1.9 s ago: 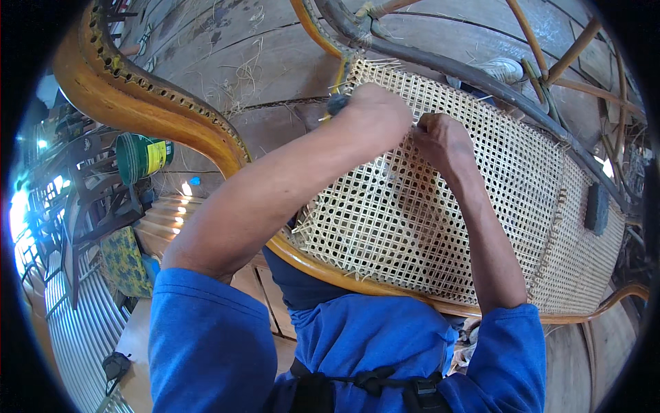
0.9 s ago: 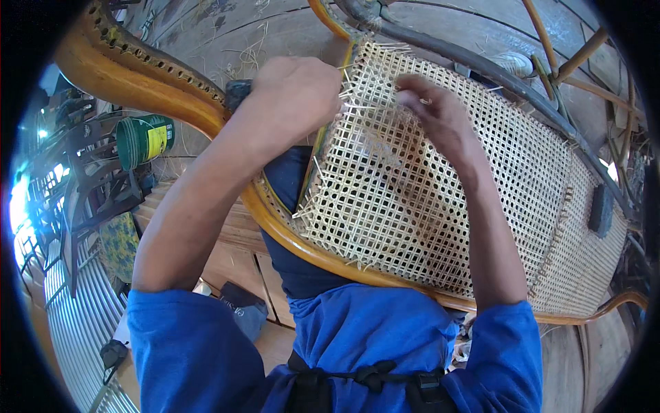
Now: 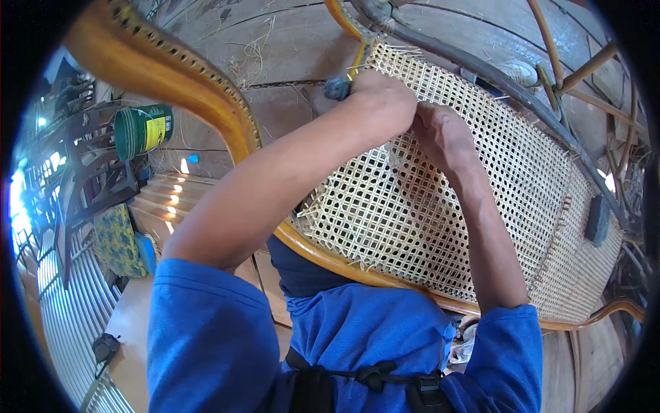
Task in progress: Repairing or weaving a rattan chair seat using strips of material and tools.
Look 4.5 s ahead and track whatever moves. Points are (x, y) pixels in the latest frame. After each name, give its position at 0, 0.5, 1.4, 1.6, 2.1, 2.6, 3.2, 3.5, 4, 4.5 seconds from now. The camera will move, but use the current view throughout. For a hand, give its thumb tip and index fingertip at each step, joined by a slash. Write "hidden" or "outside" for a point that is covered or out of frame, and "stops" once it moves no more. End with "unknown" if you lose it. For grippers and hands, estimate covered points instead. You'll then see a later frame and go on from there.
small knife with dark wrapped handle: (338, 89) (342, 79) (321, 91) (316, 78) (241, 112) (335, 92) (332, 98) (269, 113) (321, 111) (381, 114)
left hand: (390, 116)/(387, 117) (387, 112)/(387, 109) (386, 119)/(380, 114) (384, 109)/(369, 104) (365, 107)/(334, 102) (378, 121)/(374, 121) (389, 110)/(383, 105) (340, 113)/(328, 109) (365, 118)/(354, 110) (383, 129)/(374, 116)
right hand: (409, 120)/(411, 122) (421, 128)/(423, 121) (417, 122)/(418, 123) (417, 120)/(417, 116) (394, 115)/(391, 114) (415, 134)/(416, 132) (402, 115)/(407, 114) (392, 110)/(393, 105) (414, 103)/(416, 93) (438, 115)/(429, 109)

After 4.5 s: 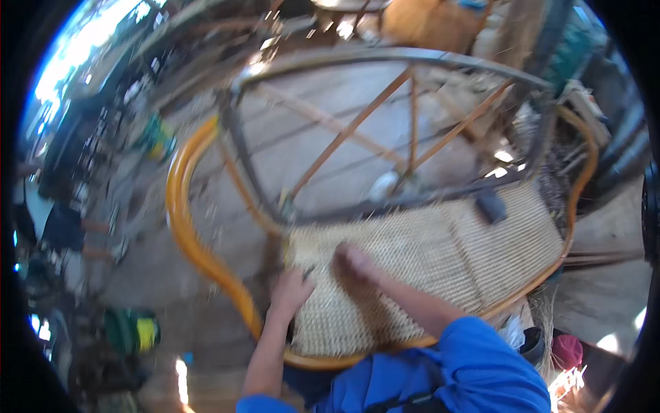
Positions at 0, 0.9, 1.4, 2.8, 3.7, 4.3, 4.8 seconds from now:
small knife with dark wrapped handle: (306, 274) (312, 278) (315, 280) (288, 307) (254, 284) (279, 276) (279, 281)
thin rattan strip: hidden hidden (322, 272) (309, 287) hidden hidden hidden
left hand: (311, 280)/(304, 277) (306, 293)/(308, 286) (318, 281)/(308, 291) (296, 307)/(295, 314) (289, 280)/(285, 281) (306, 276)/(305, 276) (307, 279)/(307, 280)
right hand: (341, 257)/(336, 257) (329, 264)/(334, 261) (333, 264)/(340, 262) (332, 260)/(334, 252) (320, 276)/(321, 273) (324, 278)/(329, 277) (315, 273)/(316, 274)

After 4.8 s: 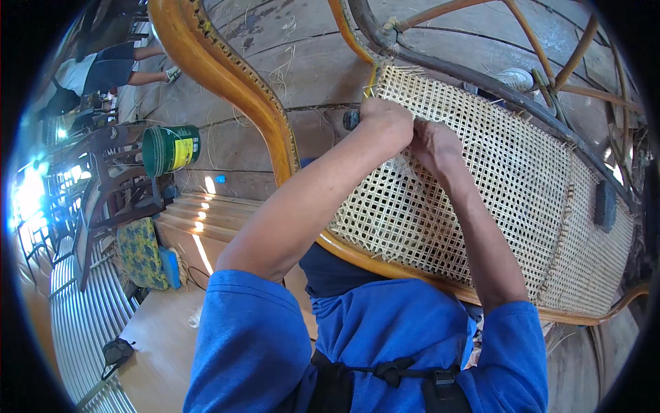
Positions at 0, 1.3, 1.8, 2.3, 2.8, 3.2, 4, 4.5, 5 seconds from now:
small knife with dark wrapped handle: (353, 119) (339, 110) (349, 109) (330, 111) (257, 148) (329, 121) (296, 138) (281, 154) (326, 163)
thin rattan strip: hidden hidden hidden hidden (362, 130) hidden hidden hidden (349, 147)
left hand: (392, 132)/(392, 132) (380, 126)/(378, 124) (386, 132)/(384, 130) (372, 130)/(368, 125) (351, 130)/(326, 125) (373, 134)/(369, 133) (362, 140)/(347, 135) (353, 142)/(331, 139) (338, 164)/(311, 173)
right hand: (406, 129)/(406, 130) (401, 143)/(405, 141) (408, 143)/(412, 144) (402, 135)/(404, 124) (372, 129)/(368, 131) (393, 142)/(398, 141) (392, 137)/(390, 127) (390, 140)/(384, 130) (439, 113)/(441, 114)

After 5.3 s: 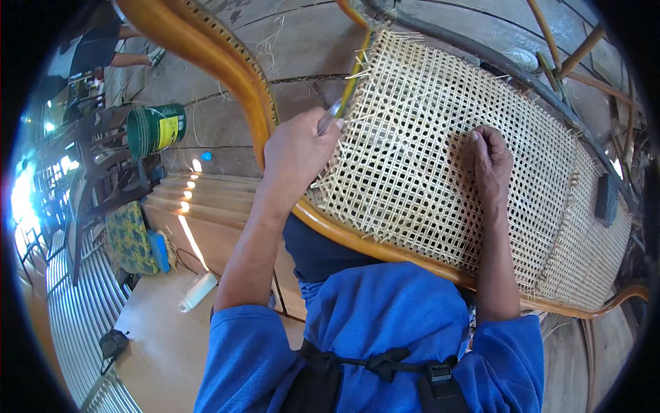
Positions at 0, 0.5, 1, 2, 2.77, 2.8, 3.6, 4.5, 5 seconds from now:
small knife with dark wrapped handle: (326, 121) (365, 130) (352, 135) (277, 124) (299, 92) (295, 93) (293, 87) (295, 83) (325, 99)
thin rattan strip: (345, 114) (359, 113) (373, 112) hidden hidden hidden hidden hidden hidden
left hand: (339, 123)/(323, 133) (368, 140)/(351, 143) (353, 138)/(350, 129) (345, 114)/(334, 115) (348, 106)/(344, 100) (350, 105)/(345, 99) (348, 106)/(341, 100) (349, 104)/(337, 94) (336, 111)/(316, 102)
right hand: (472, 135)/(471, 137) (471, 134)/(472, 136) (390, 116)/(387, 105) (377, 119)/(390, 122) (374, 110)/(371, 105) (375, 112)/(372, 107) (367, 103)/(376, 98) (369, 111)/(370, 99) (374, 103)/(373, 99)

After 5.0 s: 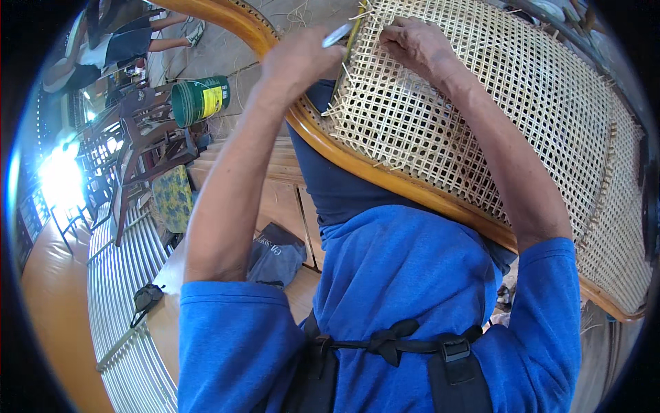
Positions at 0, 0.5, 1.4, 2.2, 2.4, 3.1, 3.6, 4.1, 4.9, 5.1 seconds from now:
small knife with dark wrapped handle: (332, 38) (367, 47) (353, 63) (337, 54) (332, 43) (348, 52) (298, 60) (289, 69) (317, 35) (306, 31)
cutting pliers with yellowish handles: hidden hidden hidden hidden hidden hidden hidden (486, 296) (502, 328) (508, 340)
left hand: (341, 46)/(326, 44) (357, 56)/(353, 50) (338, 68)/(340, 58) (325, 58)/(311, 59) (341, 57)/(327, 61) (347, 65)/(336, 70) (325, 65)/(321, 69) (308, 59)/(308, 58) (334, 37)/(337, 44) (324, 27)/(329, 38)
right hand: (388, 44)/(386, 40) (386, 46)/(386, 42) (360, 58)/(355, 55) (376, 54)/(382, 55) (379, 48)/(380, 46) (380, 50)/(384, 52) (455, 53)/(449, 52) (511, 305)/(508, 303) (490, 333)/(496, 328) (552, 344)/(557, 329)

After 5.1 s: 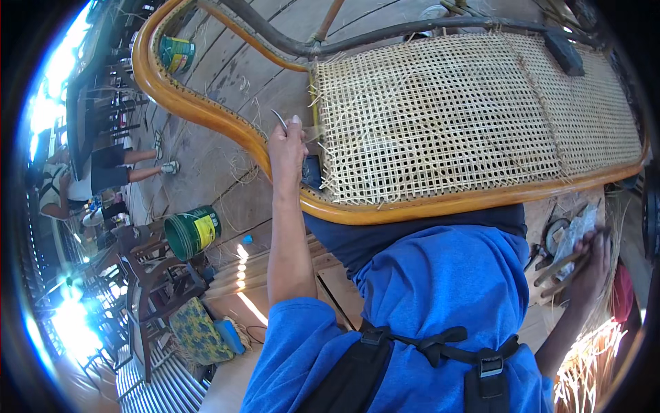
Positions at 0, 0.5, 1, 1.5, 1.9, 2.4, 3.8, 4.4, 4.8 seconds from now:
small knife with dark wrapped handle: (283, 125) (307, 141) (280, 137) (270, 128) (295, 136) (272, 143) (308, 143) (311, 150) (309, 153)
cutting pliers with yellowish handles: (565, 268) (424, 168) (345, 172) (343, 165) (333, 152) (340, 152) (340, 147) (332, 142) (330, 134)
thin rattan strip: (322, 138) (322, 138) (322, 138) (322, 138) (322, 138) (322, 138) (327, 146) stops
left hand: (296, 117)/(301, 126) (317, 143)/(319, 144) (298, 128)/(298, 128) (282, 116)/(282, 112) (302, 133)/(301, 125) (288, 130)/(284, 124) (315, 151)/(311, 152) (320, 157)/(320, 160) (317, 156)/(317, 157)
right hand: (600, 237)/(595, 227) (429, 186)/(413, 189) (344, 184)/(339, 193) (343, 170)/(336, 183) (344, 149)/(334, 168) (370, 177)/(376, 198) (351, 163)/(338, 162) (345, 154)/(334, 159) (344, 134)/(331, 153)

